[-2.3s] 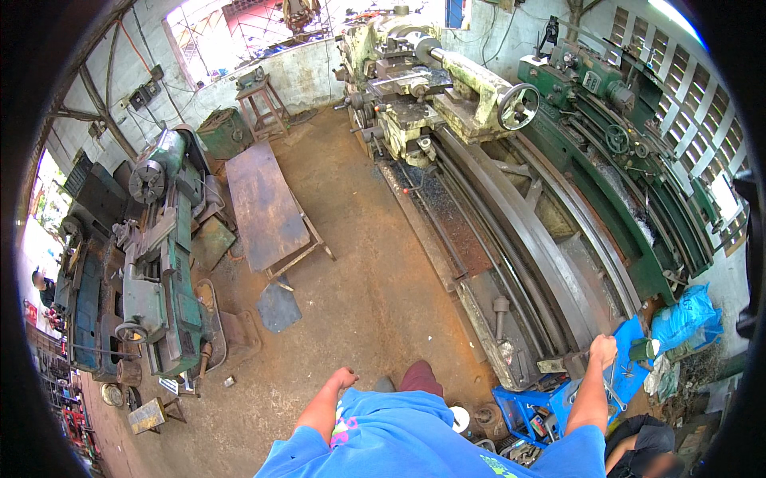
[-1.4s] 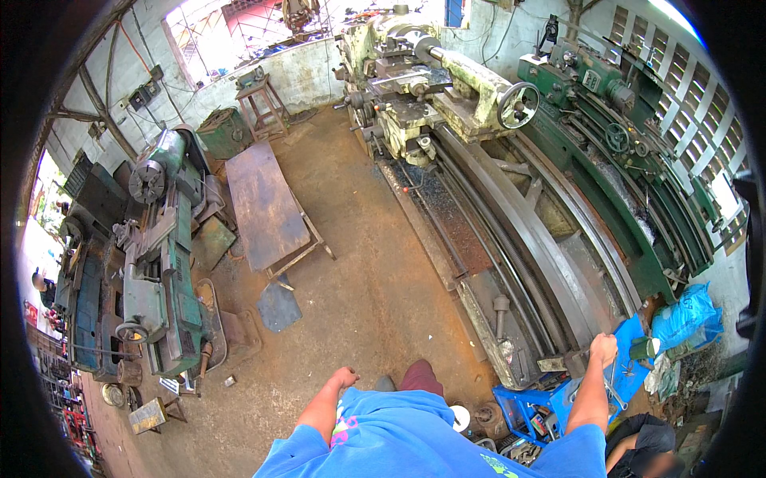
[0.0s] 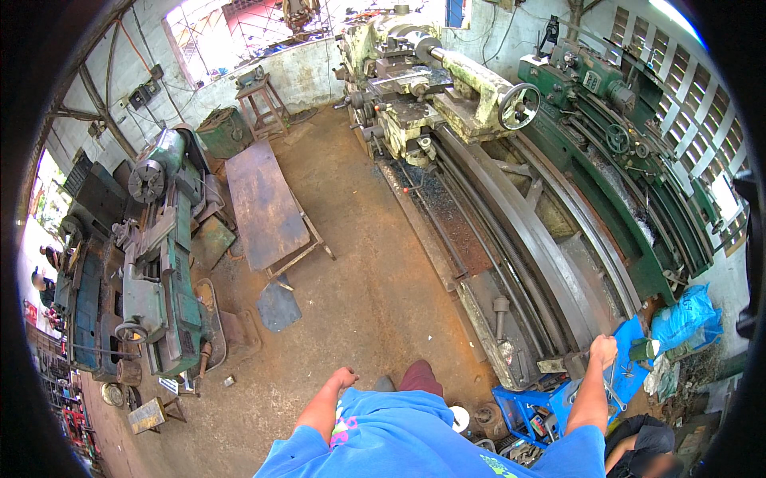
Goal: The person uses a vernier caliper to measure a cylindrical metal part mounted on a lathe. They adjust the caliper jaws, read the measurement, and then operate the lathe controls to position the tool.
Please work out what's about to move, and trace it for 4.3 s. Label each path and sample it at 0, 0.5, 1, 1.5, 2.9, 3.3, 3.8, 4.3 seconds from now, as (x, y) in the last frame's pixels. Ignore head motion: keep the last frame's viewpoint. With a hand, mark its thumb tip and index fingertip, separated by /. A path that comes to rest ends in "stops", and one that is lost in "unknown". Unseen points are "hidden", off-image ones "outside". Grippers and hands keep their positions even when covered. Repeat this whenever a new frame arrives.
left hand: (359, 377)/(353, 372) (360, 377)/(354, 373) (361, 375)/(356, 375) (357, 357)/(353, 358) (311, 228)/(312, 230) (323, 180)/(325, 184) (342, 143)/(344, 148) (359, 141)/(362, 146)
right hand: (605, 337)/(605, 341) (605, 337)/(605, 340) (607, 339)/(608, 342) (610, 348)/(611, 350) (379, 185)/(381, 189) (385, 173)/(387, 181) (391, 178)/(388, 185) (393, 181)/(388, 183)

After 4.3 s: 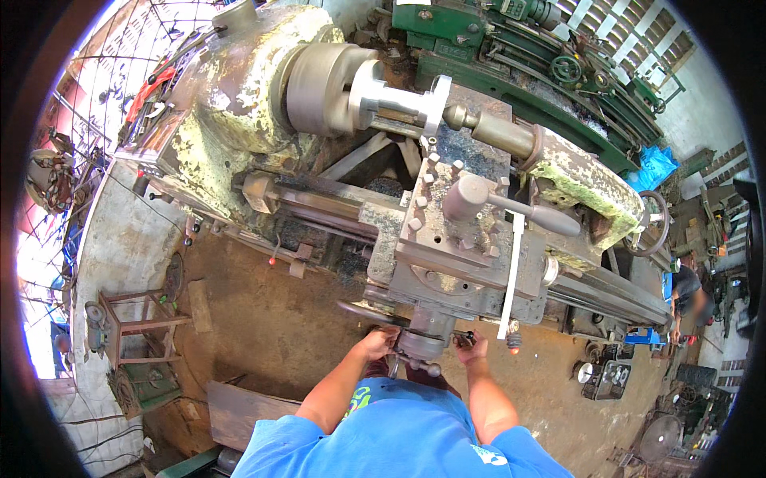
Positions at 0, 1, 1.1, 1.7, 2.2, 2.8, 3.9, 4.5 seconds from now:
steel vernier caliper: (513, 271) (513, 271) (513, 271) (513, 271) (513, 271) (525, 256) (464, 32) (426, 53)
left hand: (397, 332)/(403, 331) (405, 336)/(406, 330) (405, 332)/(406, 326) (408, 342)/(412, 340) (343, 333)/(332, 336) (515, 301)/(495, 313) (500, 43)/(483, 39) (449, 64)/(423, 37)
right hand: (476, 330)/(467, 332) (476, 361)/(467, 365) (474, 364)/(466, 368) (487, 369)/(487, 373) (506, 338)/(505, 339) (506, 332)/(506, 340) (480, 43)/(477, 38) (449, 54)/(445, 38)

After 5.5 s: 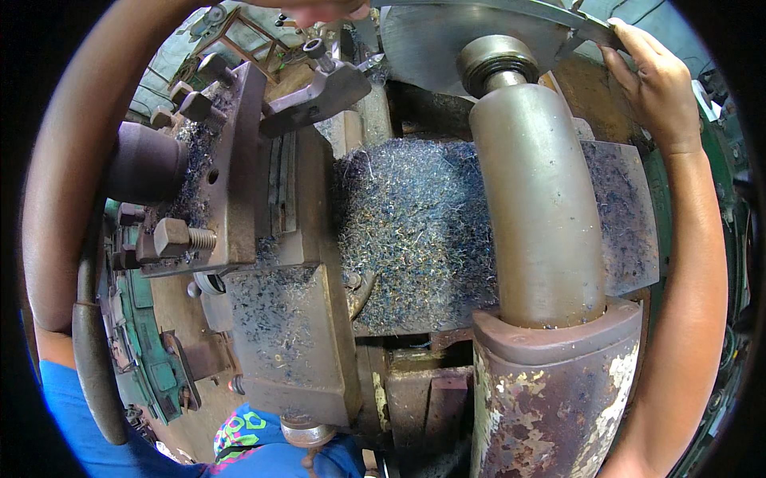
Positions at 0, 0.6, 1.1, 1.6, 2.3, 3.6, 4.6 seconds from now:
steel vernier caliper: (527, 7) (570, 31) (517, 10) stops
left hand: outside/(344, 7) (365, 1)/(348, 5) (344, 6)/(336, 0) stops
right hand: (616, 49)/(616, 24) (607, 58)/(615, 42) (603, 56)/(616, 51) (606, 56)/(610, 51) (603, 50)/(604, 48) stops

